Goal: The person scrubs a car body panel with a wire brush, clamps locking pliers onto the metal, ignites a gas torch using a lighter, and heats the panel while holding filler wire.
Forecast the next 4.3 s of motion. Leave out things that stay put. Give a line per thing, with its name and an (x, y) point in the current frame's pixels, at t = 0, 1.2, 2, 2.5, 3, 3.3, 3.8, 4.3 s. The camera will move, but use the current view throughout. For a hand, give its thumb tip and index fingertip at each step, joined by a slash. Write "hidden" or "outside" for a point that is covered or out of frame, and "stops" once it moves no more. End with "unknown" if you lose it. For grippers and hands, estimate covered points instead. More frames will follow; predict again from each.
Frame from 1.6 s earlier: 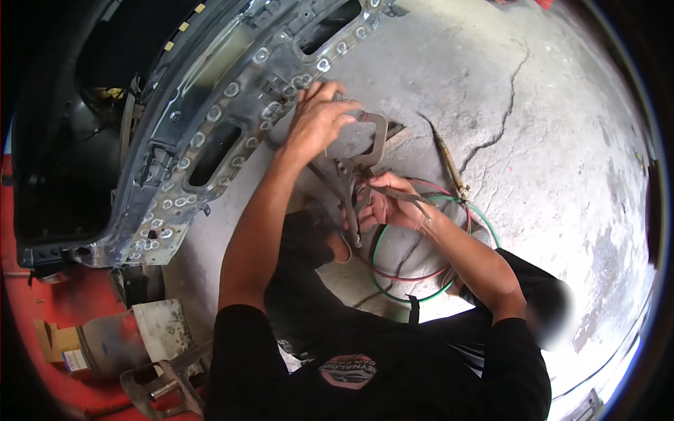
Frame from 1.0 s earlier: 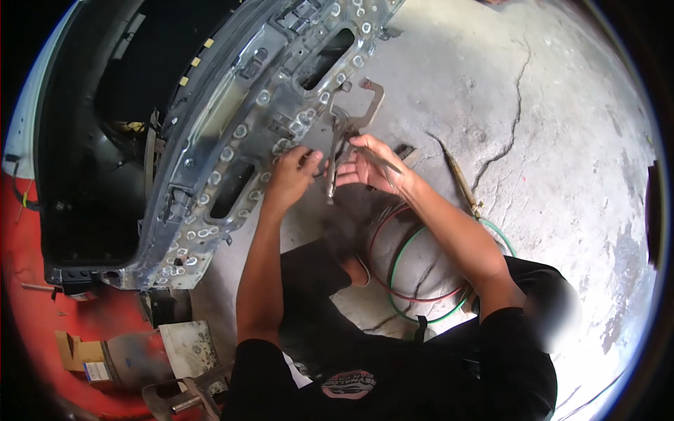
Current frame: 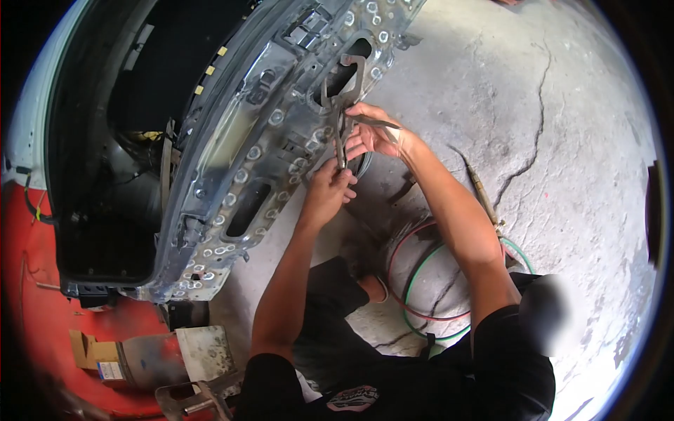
left hand: (349, 172)/(349, 164) (349, 139)/(347, 139) (331, 108)/(332, 113) (321, 81)/(331, 93) (326, 78)/(335, 89) (324, 77)/(333, 84) stops
right hand: (352, 109)/(338, 124) (331, 116)/(333, 124) (348, 128)/(336, 125) stops

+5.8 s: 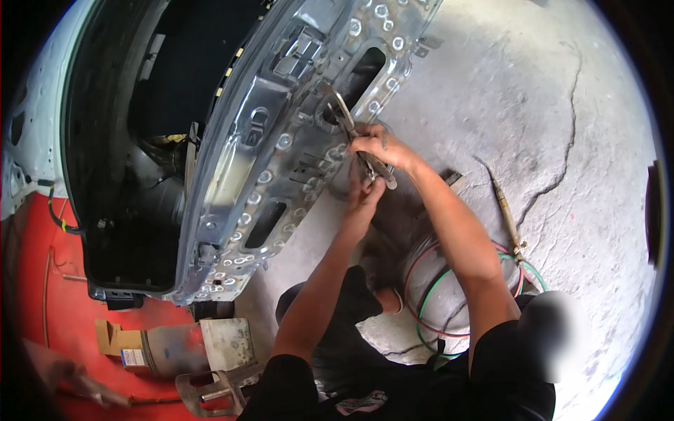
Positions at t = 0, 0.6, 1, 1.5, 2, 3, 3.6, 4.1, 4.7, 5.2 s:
locking C-clamp pliers: (349, 126) (345, 131) (350, 135) (352, 129) (356, 123) (361, 85) (377, 76) (390, 76) (391, 83) (384, 87)
left hand: (375, 175)/(352, 159) (385, 179)/(351, 155) (384, 179)/(352, 157) (386, 181)/(362, 153) (389, 179)/(376, 152) (412, 127)/(398, 110) (427, 124)/(422, 107) (428, 121)/(422, 107) (397, 99)/(405, 98) (393, 98)/(397, 94)
right hand: (353, 145)/(351, 144) (349, 147)/(348, 149) (346, 155)/(350, 138) (357, 151)/(363, 146) (365, 147)/(369, 133) (396, 97)/(395, 90) (381, 104)/(393, 92) (409, 115)/(395, 91) (409, 115)/(394, 90) (405, 110)/(408, 100)

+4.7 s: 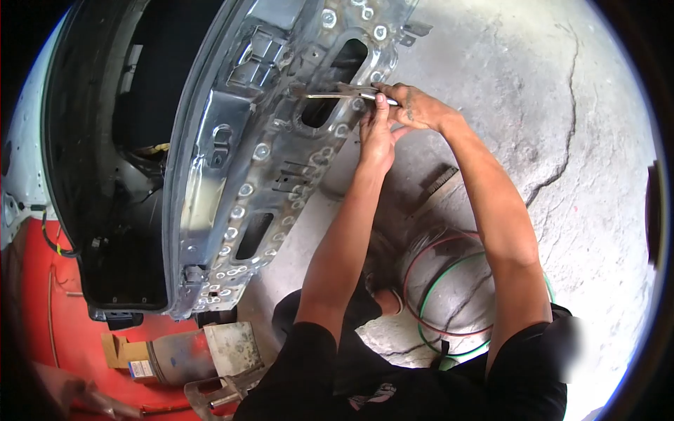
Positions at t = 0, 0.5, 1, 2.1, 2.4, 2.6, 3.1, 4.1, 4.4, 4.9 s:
left hand: (381, 95)/(392, 93) (377, 94)/(382, 89) (378, 95)/(384, 93) (377, 95)/(386, 92) (377, 94)/(386, 93) (377, 94)/(385, 92) (378, 94)/(383, 92) (400, 206)/(401, 198) (296, 360)/(312, 355) outside
right hand: (397, 111)/(379, 85) (392, 106)/(395, 94) (387, 103)/(394, 94) (387, 101)/(392, 95) (386, 102)/(392, 95) (386, 101)/(393, 95) (385, 102)/(392, 95) (395, 114)/(411, 92) (461, 193)/(471, 174) (513, 245)/(529, 230)

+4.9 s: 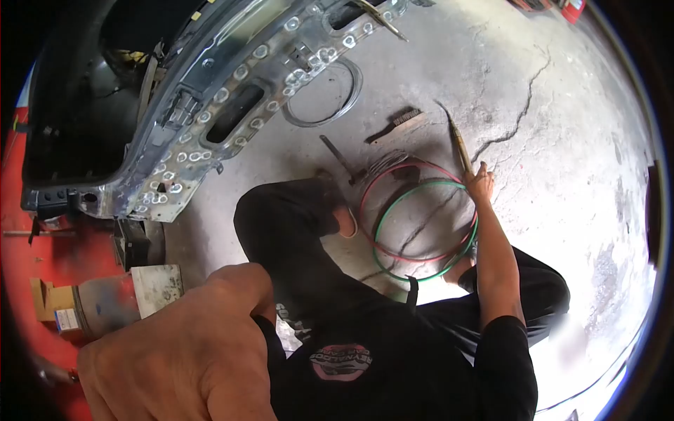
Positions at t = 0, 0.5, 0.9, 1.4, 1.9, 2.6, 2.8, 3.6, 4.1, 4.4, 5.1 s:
brass gas torch with hoses: (459, 147) (460, 149) (460, 142) (588, 139) (542, 135) (527, 128) (500, 139) (452, 164) (447, 170) (446, 171) (463, 166)
blue lighter: hidden hidden hidden (326, 180) (358, 170) (438, 147) (459, 199) (337, 115) (327, 82) (334, 89) (351, 99)
left hand: outside outside outside (356, 142)/(346, 139) (329, 179)/(322, 174) (439, 158)/(438, 158) (476, 194)/(472, 201) (342, 87)/(351, 93) (298, 65)/(334, 81) (319, 68)/(344, 90) (353, 86)/(365, 99)
right hand: (469, 174)/(483, 165) (468, 191)/(478, 184) (470, 167)/(466, 175) (583, 157)/(565, 142) (533, 165)/(534, 157) (514, 188)/(531, 151) (487, 216)/(512, 165) (471, 269)/(482, 198) (478, 281)/(482, 206) (481, 278)/(483, 206) (485, 263)/(491, 198)

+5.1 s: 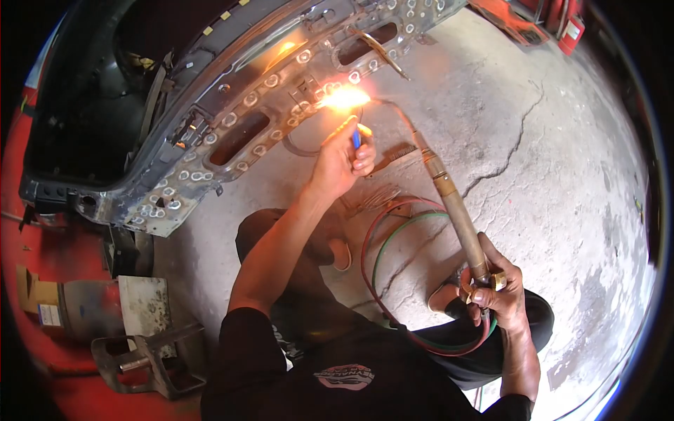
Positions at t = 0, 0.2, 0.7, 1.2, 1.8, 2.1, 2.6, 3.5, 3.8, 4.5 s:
brass gas torch with hoses: (454, 205) (478, 199) (506, 209) (505, 206) (515, 194) (517, 178) (520, 180) (510, 171) (504, 177) (509, 183)
blue lighter: (356, 139) (399, 208) (408, 396) (438, 380) (353, 183) (345, 178) stops
left hand: (358, 127)/(369, 140) (414, 234)/(418, 228) outside/(424, 419) outside (365, 185)/(360, 183) (399, 201)/(396, 186) (382, 183)/(377, 166) (379, 182)/(374, 172) (374, 179)/(368, 173) (372, 188)/(366, 176)
right hand: (471, 293)/(478, 235) (477, 263)/(492, 223) (500, 254)/(512, 225) (502, 246)/(514, 223) (512, 228)/(523, 215) (512, 210)/(527, 205) (516, 224)/(528, 209) (518, 218)/(507, 221) (515, 210)/(514, 200) (519, 217)/(517, 206)

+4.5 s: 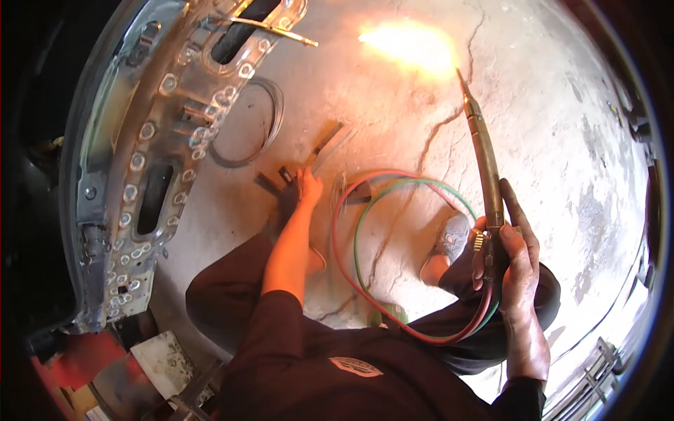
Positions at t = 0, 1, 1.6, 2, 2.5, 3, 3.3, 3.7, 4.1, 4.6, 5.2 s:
brass gas torch with hoses: (487, 163) (501, 188) (476, 206) (444, 190) (365, 190) (229, 166) (235, 157) (244, 154) (247, 152) (247, 150) (248, 146)
wooden wire brush: (325, 143) (308, 150) (307, 258) (292, 215) (204, 170) (185, 192) (189, 186) (187, 178) (182, 178) (189, 172) (191, 167)
left hand: (319, 177)/(309, 166) (296, 175)/(282, 160) (284, 280)/(274, 261) (282, 264)/(263, 240) (223, 237)/(207, 229) (209, 231)/(200, 224) (209, 227)/(201, 217) (208, 222)/(199, 211) (202, 218)/(194, 208) (205, 214)/(197, 203) (209, 212)/(197, 199)
right hand: (510, 223)/(501, 187) (512, 250)/(507, 193) (490, 275)/(491, 208) (465, 249)/(463, 197) (410, 295)/(410, 204) (279, 247)/(267, 180) (278, 234)/(269, 171) (275, 233)/(268, 168) (281, 232)/(271, 167) stops

